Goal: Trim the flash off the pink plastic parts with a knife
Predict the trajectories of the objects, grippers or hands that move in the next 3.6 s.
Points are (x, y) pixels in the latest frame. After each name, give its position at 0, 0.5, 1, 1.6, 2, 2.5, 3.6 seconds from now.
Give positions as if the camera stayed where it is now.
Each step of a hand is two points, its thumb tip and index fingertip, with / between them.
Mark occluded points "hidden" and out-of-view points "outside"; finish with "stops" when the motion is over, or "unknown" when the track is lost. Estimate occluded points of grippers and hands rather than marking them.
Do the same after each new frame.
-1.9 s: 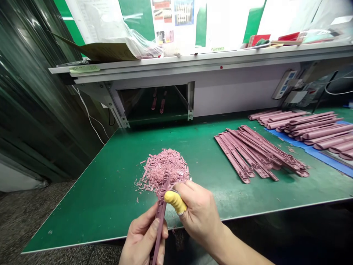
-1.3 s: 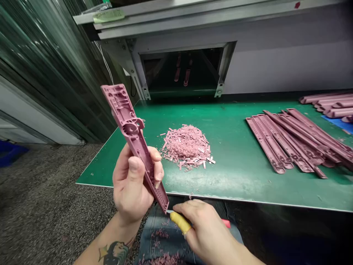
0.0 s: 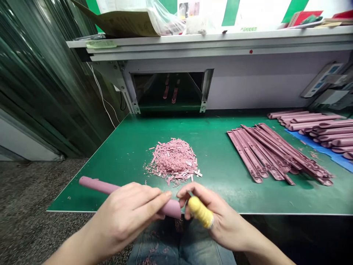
pink plastic shell part: (130, 196) (122, 172) (107, 236) (150, 230) (142, 194) (150, 183) (150, 177)
red-handled trimming knife: (196, 200) (194, 204) (199, 204) (194, 199) (176, 216) (179, 220) (177, 232)
left hand: (152, 213)/(174, 198) (143, 211)/(171, 201) (153, 230)/(170, 203) (164, 237)/(166, 193) (147, 172)/(150, 166) (152, 163)/(152, 161) (157, 160)/(156, 152)
right hand: (187, 206)/(183, 209) (172, 212)/(181, 217) (178, 210)/(184, 213) (179, 195)/(183, 210) (155, 255)/(164, 215) (150, 253)/(168, 241) (173, 256)/(161, 232)

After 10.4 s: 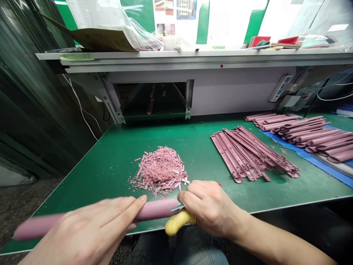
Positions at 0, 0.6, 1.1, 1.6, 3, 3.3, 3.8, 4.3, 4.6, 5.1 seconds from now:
pink plastic shell part: hidden hidden hidden (146, 219) (138, 209) (144, 242) (147, 241) (107, 207) (80, 183) (34, 196)
red-handled trimming knife: (196, 197) (190, 191) (184, 186) (173, 258) outside (176, 187) (181, 200) (184, 217) (167, 239) (180, 228)
right hand: (180, 207)/(186, 210) (181, 197)/(172, 191) (161, 192)/(175, 189) outside outside (151, 202)/(167, 188) (154, 211)/(169, 210) (174, 226)/(168, 217) (157, 247)/(149, 245) (165, 225)/(159, 226)

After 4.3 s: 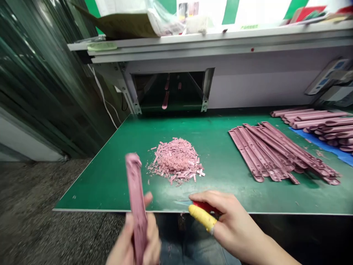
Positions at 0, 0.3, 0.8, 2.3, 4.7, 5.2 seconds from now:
pink plastic shell part: (131, 184) (112, 162) (79, 167) (117, 207) (281, 151) (281, 151)
pink plastic shell part: (165, 99) (165, 99) (165, 99) (165, 99) (198, 128) (224, 146)
red-handled trimming knife: (203, 205) (185, 222) (198, 214) (207, 204) (212, 161) hidden
right hand: (193, 211)/(187, 202) (176, 226)/(169, 223) (184, 209)/(178, 209) (187, 212)/(195, 216) (197, 135)/(195, 139) unknown

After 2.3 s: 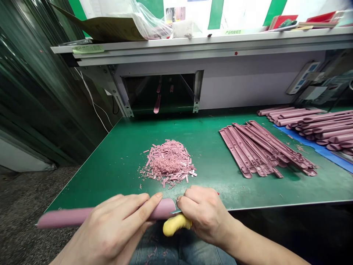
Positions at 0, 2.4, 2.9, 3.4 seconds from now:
pink plastic shell part: (108, 214) (265, 148) stops
pink plastic shell part: (157, 103) (187, 130) (209, 146) (256, 182)
red-handled trimming knife: (196, 204) (201, 161) hidden hidden
right hand: (176, 214)/(186, 217) (187, 136)/(185, 140) unknown

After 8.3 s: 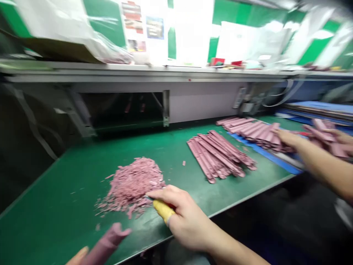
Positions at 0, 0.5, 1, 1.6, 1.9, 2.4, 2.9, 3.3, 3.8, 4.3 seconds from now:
pink plastic shell part: hidden hidden (140, 239) (132, 257) (124, 251) outside (108, 236) (113, 260) (126, 247) (132, 248)
red-handled trimming knife: (168, 205) (202, 175) (173, 200) (159, 202) outside (149, 199) outside (149, 233) (161, 211) (169, 200)
right hand: (158, 209)/(146, 194) (191, 166)/(186, 163) (148, 218)/(152, 202) (137, 219)/(156, 212) outside (124, 225)/(144, 207) outside (141, 241)/(137, 227) (152, 215)/(145, 207) (158, 199)/(153, 189)

